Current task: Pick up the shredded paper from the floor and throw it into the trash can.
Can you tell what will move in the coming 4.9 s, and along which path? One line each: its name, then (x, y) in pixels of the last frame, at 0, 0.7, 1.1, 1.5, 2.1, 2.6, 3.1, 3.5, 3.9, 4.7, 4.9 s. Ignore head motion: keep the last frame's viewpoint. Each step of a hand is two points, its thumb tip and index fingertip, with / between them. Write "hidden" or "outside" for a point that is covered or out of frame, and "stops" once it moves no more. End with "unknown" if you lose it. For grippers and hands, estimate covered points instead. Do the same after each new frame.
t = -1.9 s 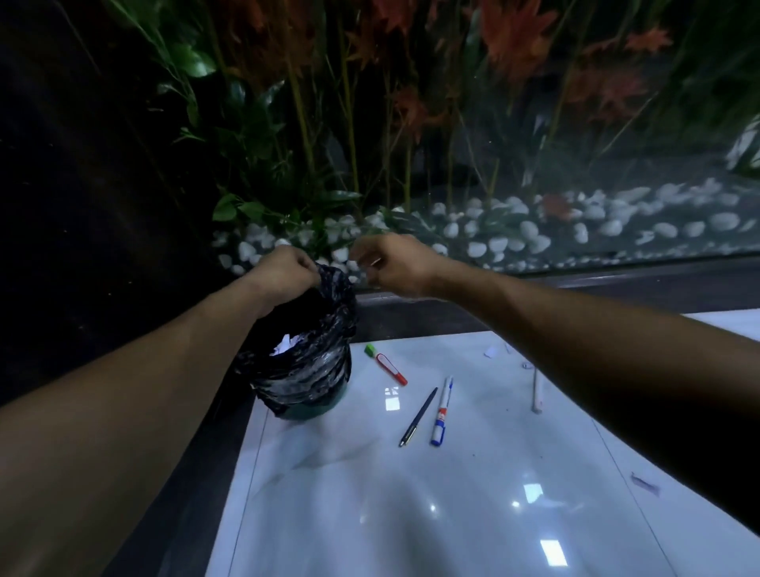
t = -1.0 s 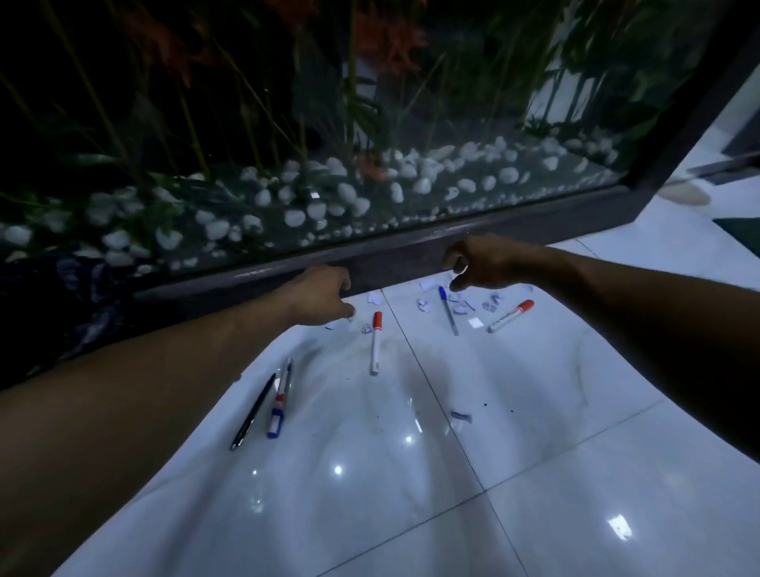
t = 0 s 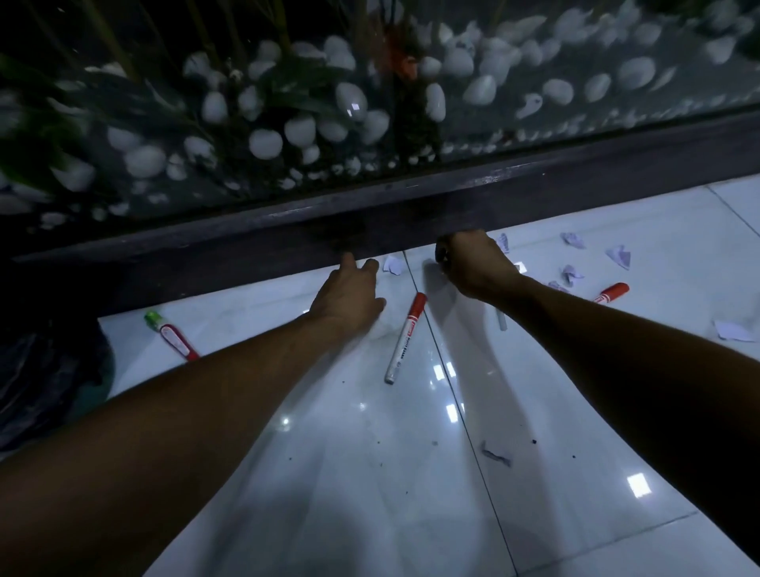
small bunch of paper scraps: (391, 269) (382, 286) (382, 300) (376, 283) (22, 170) outside hidden hidden hidden hidden hidden
larger bunch of paper scraps: (572, 264) (572, 264) (572, 264) (572, 264) (572, 264) (572, 264) (572, 264) (572, 264) (572, 264) (572, 264) (654, 279)
blue ballpoint pen: (501, 318) (501, 318) (501, 318) (501, 318) (501, 318) (501, 318) (501, 318) (501, 318) (501, 318) (490, 274) (481, 281)
left hand: (383, 301)/(370, 288) (366, 305)/(363, 294) (382, 305)/(373, 298) (374, 295)/(368, 288) outside outside (176, 288)/(169, 252) (340, 327)/(337, 291) (458, 315)/(456, 287) (494, 275)/(473, 268) (518, 266)/(482, 246)
right hand: (452, 261)/(444, 263) (392, 287)/(388, 276) (380, 308)/(384, 298) (374, 293)/(373, 288) outside outside (310, 245)/(298, 221) (526, 289)/(521, 264) (616, 301)/(615, 277) (678, 301)/(692, 292) (731, 326)/outside

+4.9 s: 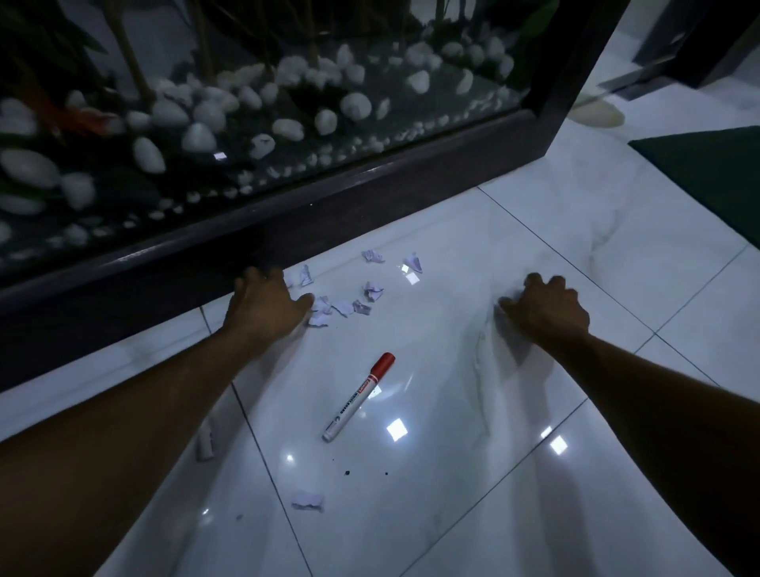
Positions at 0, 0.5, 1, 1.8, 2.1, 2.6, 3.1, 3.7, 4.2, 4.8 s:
larger bunch of paper scraps: (350, 295) (392, 305) (373, 318) (381, 318) (385, 312) (386, 311) (366, 328) (310, 488) (303, 493) (277, 359)
blue ballpoint pen: (266, 322) (261, 342) stops
left hand: (314, 295)/(284, 282) (391, 344)/(372, 297) (364, 347)/(342, 290) (374, 342)/(341, 275) (376, 345)/(352, 276) (377, 325)/(376, 324) (357, 355)/(356, 354) (290, 551)/(289, 471) (293, 516)/(286, 502) (274, 395)/(264, 371)
right hand: (500, 303)/(524, 291) (405, 279)/(417, 259) (358, 299)/(364, 272) (357, 292)/(362, 289) (399, 299)/(405, 265) (385, 324)/(386, 310) (379, 339)/(381, 343) (318, 523)/(316, 482) (305, 509)/(298, 493) (265, 385)/(281, 389)

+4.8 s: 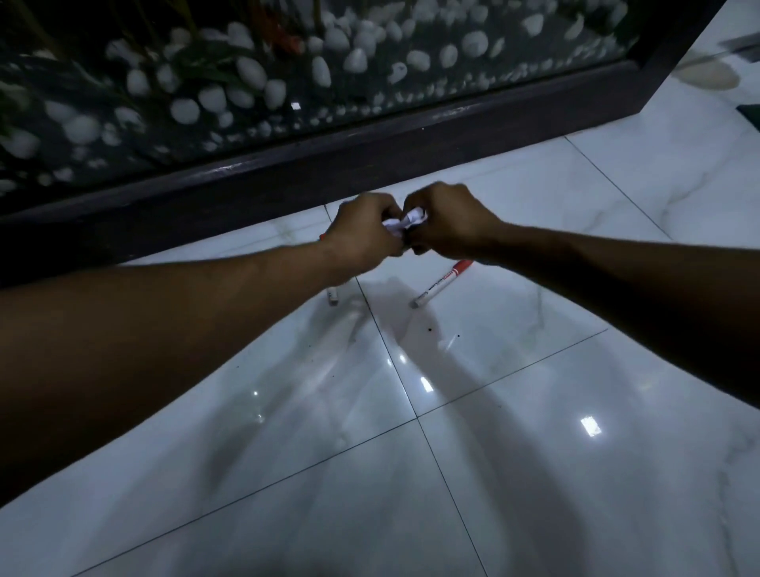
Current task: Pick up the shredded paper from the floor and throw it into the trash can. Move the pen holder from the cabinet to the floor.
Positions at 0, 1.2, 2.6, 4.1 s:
larger bunch of paper scraps: (405, 221) outside stops
left hand: (402, 243)/(396, 227) outside outside unknown
right hand: (401, 231)/(411, 236) outside outside unknown

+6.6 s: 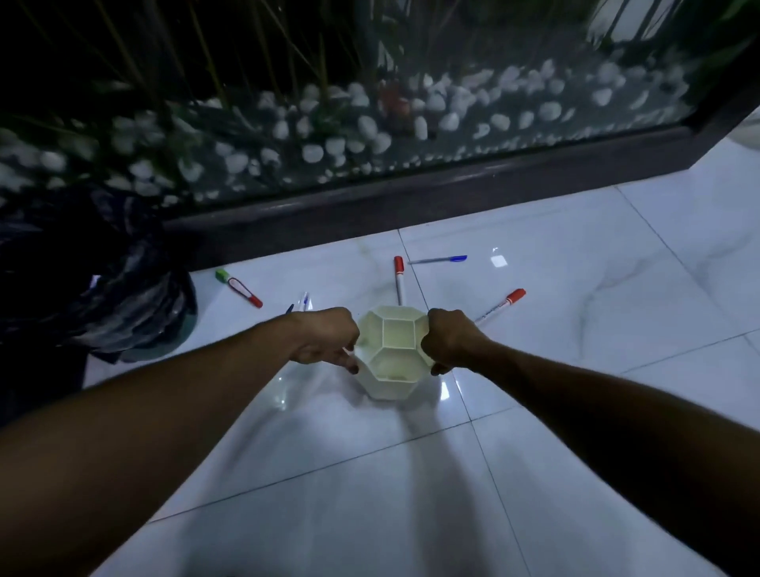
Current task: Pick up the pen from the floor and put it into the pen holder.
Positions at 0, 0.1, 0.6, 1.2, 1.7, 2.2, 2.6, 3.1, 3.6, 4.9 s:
slim black pen: (289, 310) (289, 310) (289, 310) (275, 314) (349, 312) (355, 314) (361, 338) stops
white marker with red cap: (400, 280) (400, 280) (400, 280) (389, 270) (401, 275) (399, 295) (375, 314) stops
white marker with red cap: (500, 307) (500, 307) (500, 307) (500, 307) (500, 307) (500, 307) (500, 307) (489, 313) (444, 282) hidden
white marker with blue cap: (305, 303) (305, 303) (305, 303) (305, 303) (305, 303) (305, 303) (305, 303) (297, 325) (318, 308) (368, 366)
left hand: (348, 349)/(357, 356) (344, 347)/(352, 358) (281, 325)/(268, 319) (282, 312)/(274, 314) (350, 308)/(348, 308) (356, 320)/(353, 309) (341, 301)/(342, 297) (308, 342)/(286, 335) (322, 308)/(313, 315) (362, 359)/(354, 357)

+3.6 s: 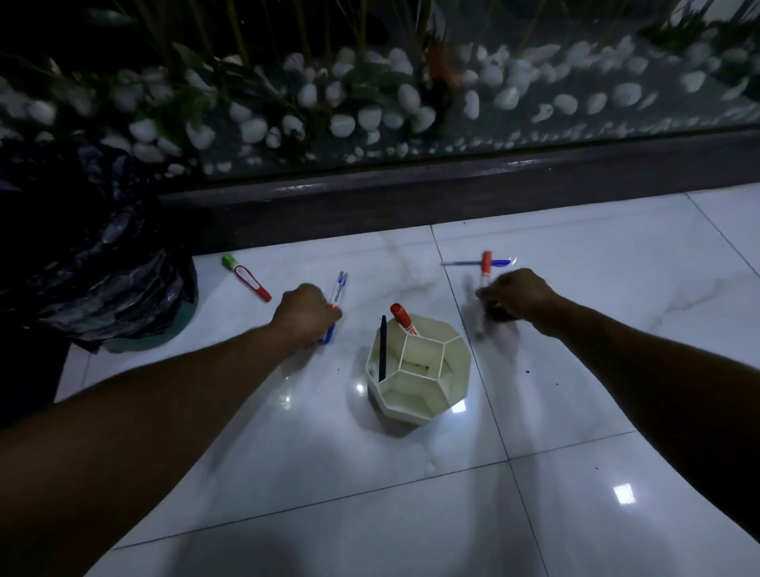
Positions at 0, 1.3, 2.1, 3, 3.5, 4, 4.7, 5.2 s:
white marker with blue cap: (334, 308) (391, 402) (386, 395) stops
red pen with green cap: (247, 277) (247, 277) (252, 285) (319, 259) (395, 267) (409, 345) (402, 358) (402, 358)
blue ballpoint pen: (477, 263) hidden (471, 263) (448, 253) (460, 239) (428, 276) (416, 318) (416, 318)
left hand: (339, 308)/(327, 316) (387, 378)/(376, 373) (254, 277)/(237, 280) (321, 274)/(311, 230) (394, 326)/(401, 301) (421, 393)/(429, 367) (351, 343)/(346, 333) (385, 424)/(379, 358)
right hand: (477, 294)/(484, 299) (442, 310)/(436, 300) (477, 262)/(483, 249) (455, 259)/(453, 256) (468, 242)/(463, 246) (437, 282)/(432, 284) (444, 306)/(429, 299) (477, 427)/(449, 350)

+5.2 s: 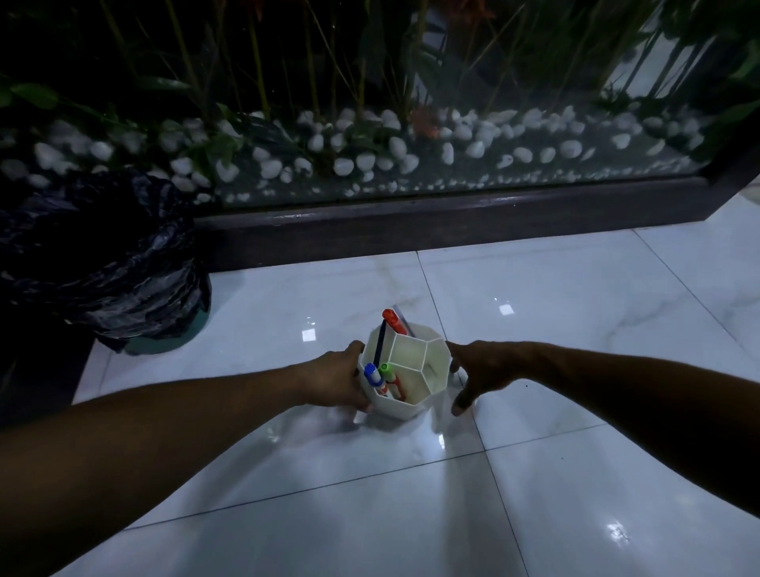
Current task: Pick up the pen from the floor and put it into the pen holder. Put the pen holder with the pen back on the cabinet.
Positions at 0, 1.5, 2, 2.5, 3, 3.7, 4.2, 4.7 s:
white octagonal pen holder: (405, 369) (411, 363) (411, 363) (411, 363) (405, 357) (410, 221) hidden hidden
blue ballpoint pen: (403, 320) (386, 270) (370, 271) (374, 325) stops
left hand: (375, 410)/(371, 356) (373, 359)/(377, 312) (363, 257)/(363, 267) (369, 316)/(374, 305) (381, 398)/(381, 345) (398, 277)/(375, 224) unknown
right hand: (454, 412)/(431, 351) (434, 267)/(426, 265) (412, 285)/(406, 283) (484, 363)/(461, 333) (434, 396)/(418, 332) (443, 286)/(429, 215) unknown

